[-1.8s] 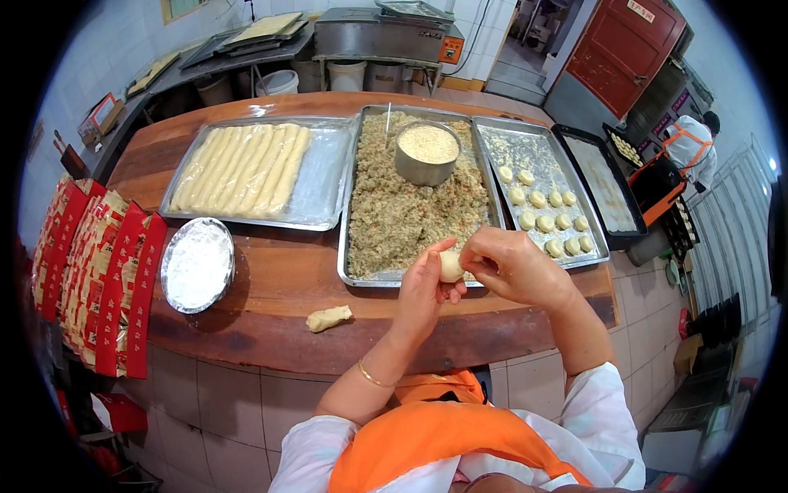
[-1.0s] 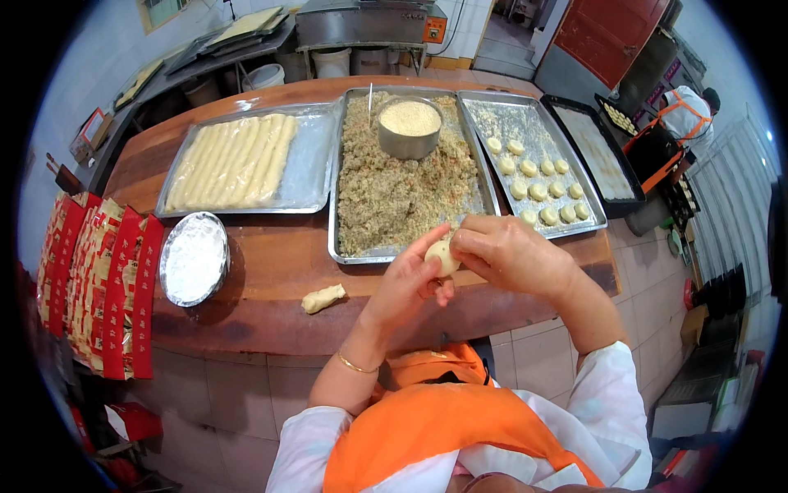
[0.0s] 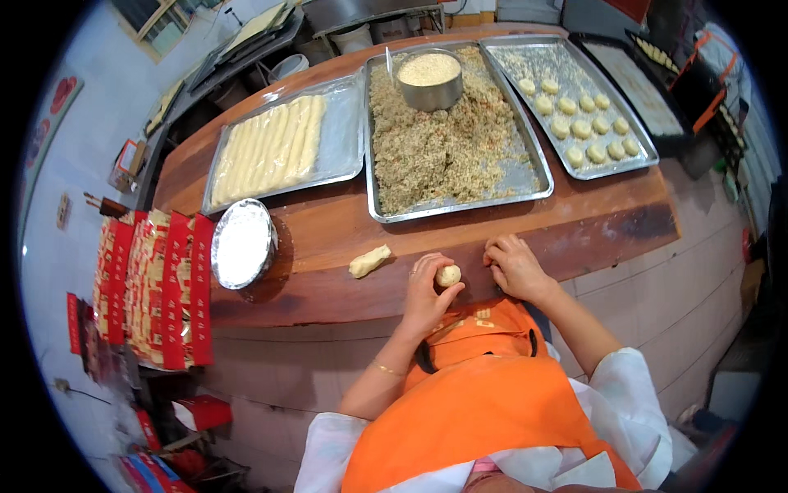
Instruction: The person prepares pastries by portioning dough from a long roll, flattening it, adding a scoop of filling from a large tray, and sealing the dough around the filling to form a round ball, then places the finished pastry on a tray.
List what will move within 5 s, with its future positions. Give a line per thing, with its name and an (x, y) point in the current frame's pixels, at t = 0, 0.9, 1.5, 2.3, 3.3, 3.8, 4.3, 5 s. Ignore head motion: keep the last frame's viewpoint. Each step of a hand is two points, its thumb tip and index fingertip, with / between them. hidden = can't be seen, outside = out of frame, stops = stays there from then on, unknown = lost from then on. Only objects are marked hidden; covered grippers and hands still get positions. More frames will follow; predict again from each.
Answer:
round filled pastry: (448, 276) (441, 281) (437, 284) (452, 246) (574, 84) stops
piece of pastry dough: (369, 261) (369, 261) (369, 261) (369, 261) hidden hidden (370, 257) (396, 265)
left hand: (461, 286)/(449, 264) (452, 243)/(444, 221) (449, 246)/(446, 220) (415, 234)/(448, 229) (436, 193)/(444, 191) (431, 194)/(443, 193) (358, 260)/(346, 234) (404, 270)/(394, 252)
right hand: (494, 265)/(492, 261) (472, 272)/(471, 258) (506, 257)/(506, 248) (467, 268)/(464, 225) (569, 96)/(573, 83) (580, 79)/(584, 69) (492, 212)/(485, 205) (406, 272)/(400, 253)

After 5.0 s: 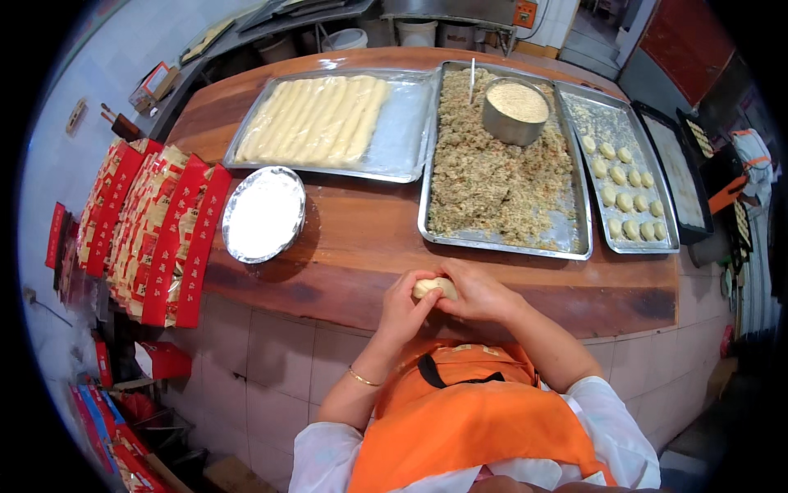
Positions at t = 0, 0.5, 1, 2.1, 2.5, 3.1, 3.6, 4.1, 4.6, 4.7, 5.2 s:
piece of pastry dough: (433, 288) (449, 296) (477, 290) hidden hidden (477, 315) (474, 304) stops
small dough chunk: hidden hidden (423, 287) (419, 292) (419, 292) (419, 292) (421, 290) (464, 311) (465, 311) (453, 306) (424, 297)
left hand: (436, 294)/(431, 273) (467, 293)/(461, 281) (437, 281)/(422, 283) (461, 307)/(460, 297) (510, 292)/(524, 264) (516, 292)/(534, 262) (416, 292)/(420, 271) (458, 309)/(453, 299) (467, 307)/(464, 301) (460, 304)/(459, 299) (414, 272)/(412, 262)
right hand: (439, 297)/(437, 276) (460, 312)/(452, 298) (485, 307)/(483, 287) (473, 313)/(476, 305) (547, 283)/(544, 276) (570, 298)/(570, 291) (537, 308)/(536, 301) (456, 323)/(456, 292) (474, 315)/(474, 304) (483, 313)/(480, 305) (482, 312)/(481, 305)

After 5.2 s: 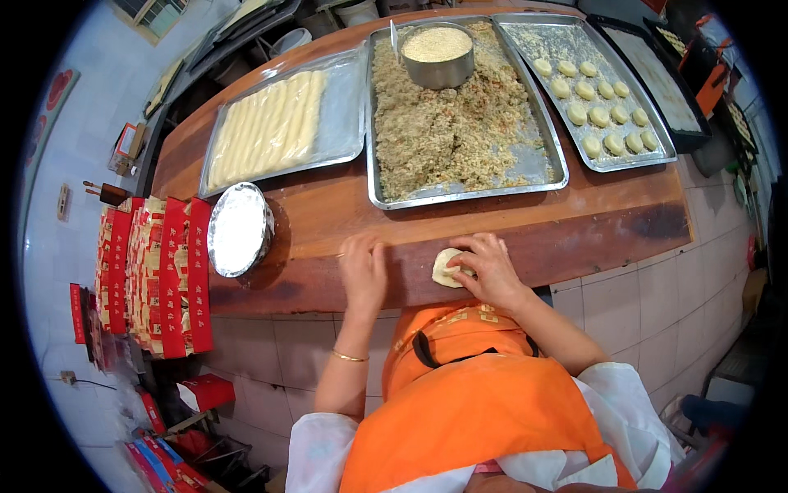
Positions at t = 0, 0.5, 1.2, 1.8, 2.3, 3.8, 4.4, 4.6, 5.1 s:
piece of pastry dough: (449, 267) (454, 284) (446, 271) (438, 257) (431, 247) (441, 234) (441, 235) (437, 230) (440, 219)
small dough chunk: (391, 268) (370, 265) stops
left hand: (380, 245)/(377, 236) (498, 256)/(509, 218) (485, 251)/(487, 217) (434, 257)/(437, 247) (422, 248)/(421, 235) (432, 231)/(431, 219) (430, 233)/(434, 215) (433, 223)/(437, 210) (437, 208)/(442, 199)
right hand: (460, 270)/(457, 263) (542, 232)/(543, 217) (546, 220)/(543, 210) (509, 125)/(510, 105) (488, 165)/(486, 134) (515, 99)/(498, 108) (486, 113)/(489, 131) (490, 116)/(491, 137) (530, 97)/(514, 111)

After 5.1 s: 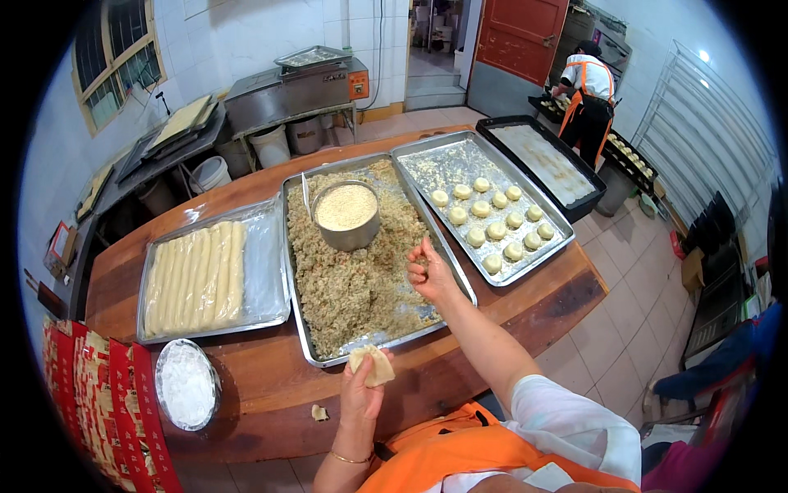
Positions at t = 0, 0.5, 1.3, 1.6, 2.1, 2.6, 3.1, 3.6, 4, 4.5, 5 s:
piece of pastry dough: (372, 365) (376, 338) (376, 294) (379, 297) (388, 302) (384, 309) (386, 314) (384, 314) (389, 316) (367, 299) (383, 310)
lump of brown filling: (421, 261) (410, 268) (393, 288) (386, 296) (388, 303) hidden hidden hidden hidden (367, 299) hidden
left hand: (367, 357)/(369, 348) (368, 330)/(375, 321) (376, 295)/(382, 288) (350, 292)/(377, 275) (362, 286)/(376, 281) (363, 288)/(377, 293) (367, 297)/(382, 292) (364, 300)/(378, 288) (367, 305)/(380, 296) (349, 292)/(364, 290) (365, 297)/(372, 292)
right hand: (431, 235)/(418, 253) (408, 254)/(406, 257) (390, 308)/(385, 295) (387, 297)/(385, 283) (399, 270)/(387, 251) (383, 309)/(370, 279) (382, 310)/(369, 281) (385, 309)/(369, 282) (388, 313)/(370, 295) (388, 299)/(375, 273) (381, 317)/(363, 289)

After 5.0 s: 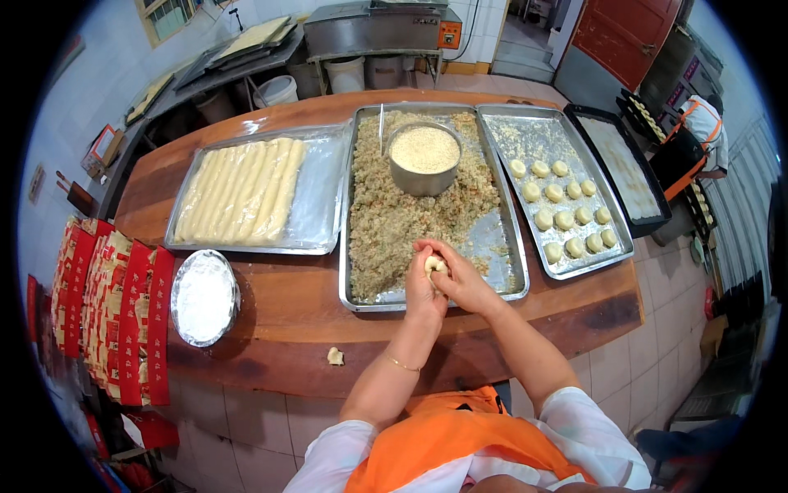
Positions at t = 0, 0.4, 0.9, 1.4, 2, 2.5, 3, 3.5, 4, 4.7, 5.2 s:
piece of pastry dough: (435, 267) (438, 280) (435, 286) (431, 287) (463, 289) (472, 305) (472, 335) (458, 352) (460, 358) (457, 358) (451, 361)
left hand: (419, 249)/(427, 245) (426, 258)/(436, 259) (417, 258)/(435, 257) (407, 265)/(430, 257) (437, 269)/(461, 258) (440, 290)/(478, 274) (434, 334)/(477, 308) (432, 352)/(472, 329) (447, 352)/(466, 312) (448, 361)/(468, 308) (437, 360)/(463, 331)
right hand: (432, 275)/(421, 240) (433, 285)/(417, 250) (436, 288)/(417, 260) (429, 307)/(420, 259) (442, 292)/(433, 265) (469, 298)/(436, 292) (471, 331)/(432, 321) (465, 354)/(419, 337) (475, 364)/(417, 341) (472, 360)/(418, 344) (472, 363)/(408, 353)

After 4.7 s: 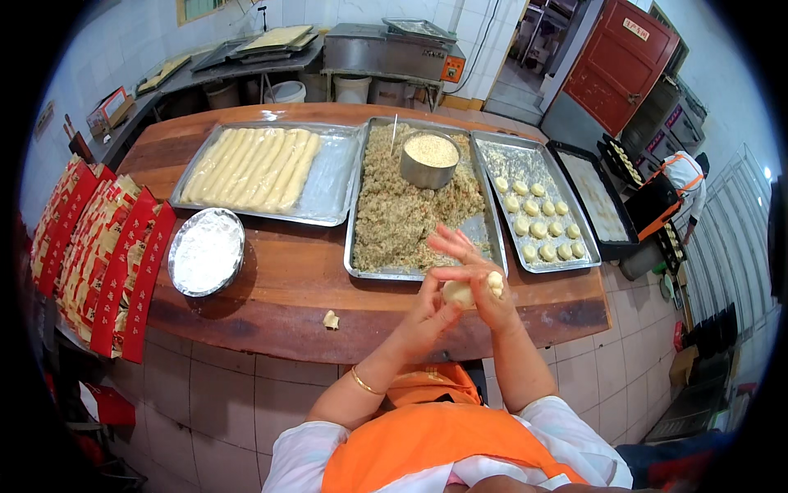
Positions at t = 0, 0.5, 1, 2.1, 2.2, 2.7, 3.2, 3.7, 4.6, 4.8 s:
piece of pastry dough: (461, 292) (455, 296) (447, 288) (436, 287) (437, 288) (444, 291) (443, 302) (384, 333) (365, 334) (365, 336)
tiny dough scrap: hidden hidden (478, 283) hidden hidden hidden hidden hidden (442, 320) (442, 320)
left hand: (454, 294)/(465, 265) (440, 300)/(459, 287) (440, 290)/(453, 269) (411, 269)/(445, 273) (419, 274)/(444, 274) (428, 273)/(456, 282) (454, 314)/(457, 285) (392, 345)/(389, 322) (370, 298)/(364, 292) (369, 301)/(365, 294)
right hand: (479, 276)/(431, 275) (481, 275)/(423, 280) (445, 278)/(434, 263) (465, 290)/(468, 284) (464, 292)/(467, 287) (468, 301)/(474, 294) (467, 301)/(463, 296) (435, 336)/(427, 323) (475, 325)/(474, 318) (475, 324)/(474, 318)

